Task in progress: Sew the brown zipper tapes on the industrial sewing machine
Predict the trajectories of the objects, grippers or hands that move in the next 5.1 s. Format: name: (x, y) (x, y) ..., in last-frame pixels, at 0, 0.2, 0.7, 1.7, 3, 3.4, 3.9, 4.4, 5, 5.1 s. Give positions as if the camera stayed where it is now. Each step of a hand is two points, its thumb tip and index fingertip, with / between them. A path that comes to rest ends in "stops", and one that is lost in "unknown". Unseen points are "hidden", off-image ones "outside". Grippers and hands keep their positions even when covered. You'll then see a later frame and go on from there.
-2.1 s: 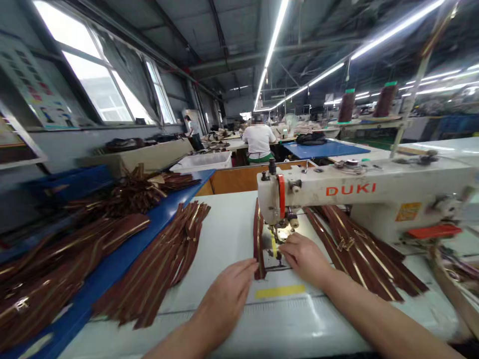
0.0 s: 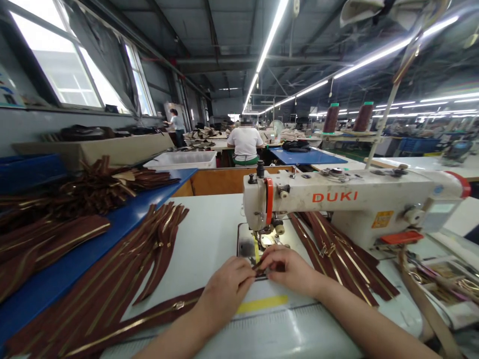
brown zipper tape with gold teeth: (169, 310) (173, 308) (181, 305) (186, 311) (258, 324) (261, 311) (264, 307) stops
left hand: (252, 276)/(258, 282) (252, 276)/(259, 281) (248, 275)/(258, 276) (248, 282)/(261, 277) (253, 280)/(264, 271) (255, 266)/(265, 259) (258, 262)/(266, 255) (258, 262)/(266, 255) (259, 261)/(268, 260) (259, 261)/(268, 259)
right hand: (270, 276)/(260, 273) (266, 270)/(262, 275) (267, 265)/(266, 271) (267, 265)/(267, 268) (272, 255)/(268, 260) (266, 267)/(266, 270) (267, 265)/(266, 266) stops

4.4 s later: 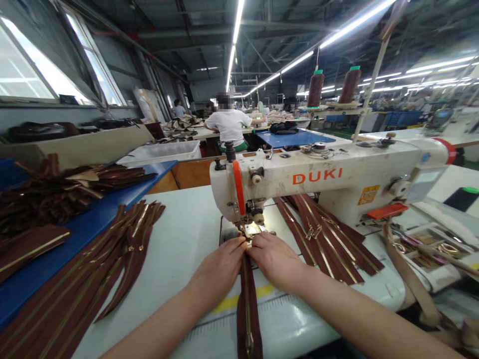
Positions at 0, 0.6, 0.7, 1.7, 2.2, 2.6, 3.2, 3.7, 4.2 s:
brown zipper tape with gold teeth: (248, 303) (248, 302) (248, 303) (253, 300) (252, 290) (251, 287) (250, 287) (253, 294) (253, 297)
left hand: (240, 256)/(250, 247) (240, 255)/(251, 252) (240, 255)/(251, 251) (263, 352)/(275, 322) (265, 330)/(273, 305) (262, 326)/(273, 312) (255, 333)/(273, 321) (245, 288)/(260, 282) (245, 290)/(260, 284)
right hand: (250, 258)/(247, 255) (250, 255)/(248, 256) (250, 256)/(248, 256) (267, 292)/(260, 304) (264, 292)/(258, 303) (261, 295)/(257, 302) (262, 309)/(256, 304) (271, 302)/(263, 295) (264, 302)/(262, 301)

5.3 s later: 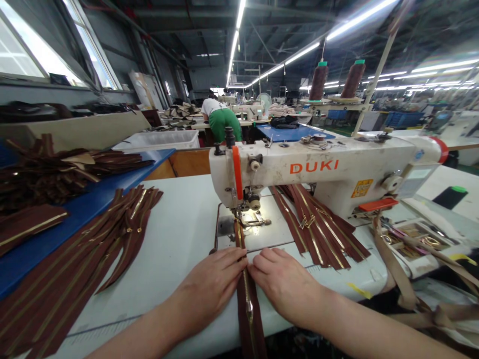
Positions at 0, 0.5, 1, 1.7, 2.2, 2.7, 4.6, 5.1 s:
brown zipper tape with gold teeth: (245, 276) (243, 269) (241, 255) (238, 260) (211, 267) outside hidden hidden
left hand: (237, 272)/(252, 264) (238, 257)/(249, 249) (237, 247)/(244, 236) (242, 246)/(244, 234) (197, 319)/(218, 289) (81, 213)/(80, 203) unknown
right hand: (255, 282)/(252, 279) (252, 266)/(250, 264) (247, 238)/(245, 238) (251, 234)/(248, 237) (254, 239)/(244, 244) (256, 241)/(245, 247) unknown

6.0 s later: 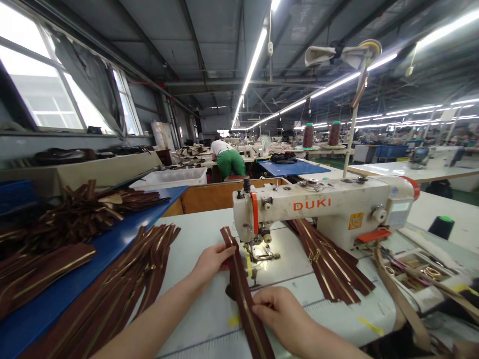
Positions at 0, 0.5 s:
brown zipper tape with gold teeth: (242, 292) (249, 282)
left hand: (240, 246)/(239, 254) (246, 278)/(251, 267)
right hand: (252, 308)/(252, 324) (258, 288)/(259, 291)

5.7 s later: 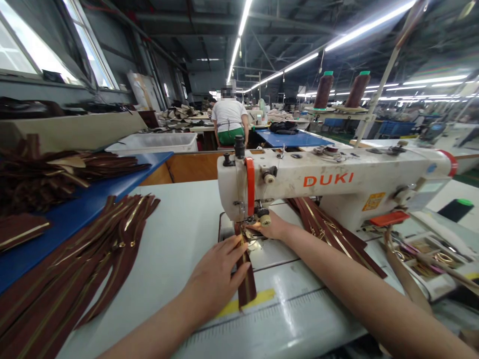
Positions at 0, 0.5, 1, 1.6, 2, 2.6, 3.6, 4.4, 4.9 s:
left hand: (246, 262)/(248, 247) (246, 260)/(248, 244) (245, 261)/(247, 246) (246, 263)/(248, 247) (246, 285)/(250, 263) (246, 314)/(260, 297) (246, 312)/(264, 296) (245, 313)/(262, 296) (246, 299)/(259, 288)
right hand: (241, 227)/(239, 224) (243, 223)/(242, 223) (249, 221)/(247, 224) (253, 253)/(248, 255) (261, 280)/(256, 282) (264, 300)/(254, 308) (270, 308)/(256, 309) (252, 268)/(253, 272) (251, 263)/(254, 267)

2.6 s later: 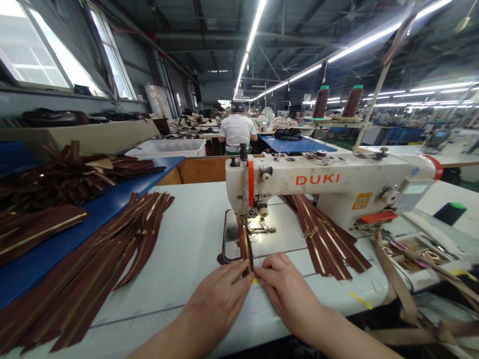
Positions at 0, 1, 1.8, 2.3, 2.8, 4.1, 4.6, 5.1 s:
brown zipper tape with gold teeth: (245, 242) (246, 243) (245, 240) (244, 235) (243, 225) (241, 221) (241, 222) (217, 231)
left hand: (245, 286)/(257, 276) (246, 285)/(261, 275) (245, 287)/(259, 275) (246, 276)/(257, 269) (246, 255)/(252, 247) (243, 241)/(245, 231) (242, 237)/(246, 230) (219, 281)/(231, 272)
right hand: (260, 278)/(252, 285) (266, 285)/(254, 285) (252, 254)/(253, 258) (251, 251)/(254, 255) (250, 240)/(252, 242) (251, 243)/(251, 243) (254, 239)/(251, 241) (256, 241)/(247, 243)

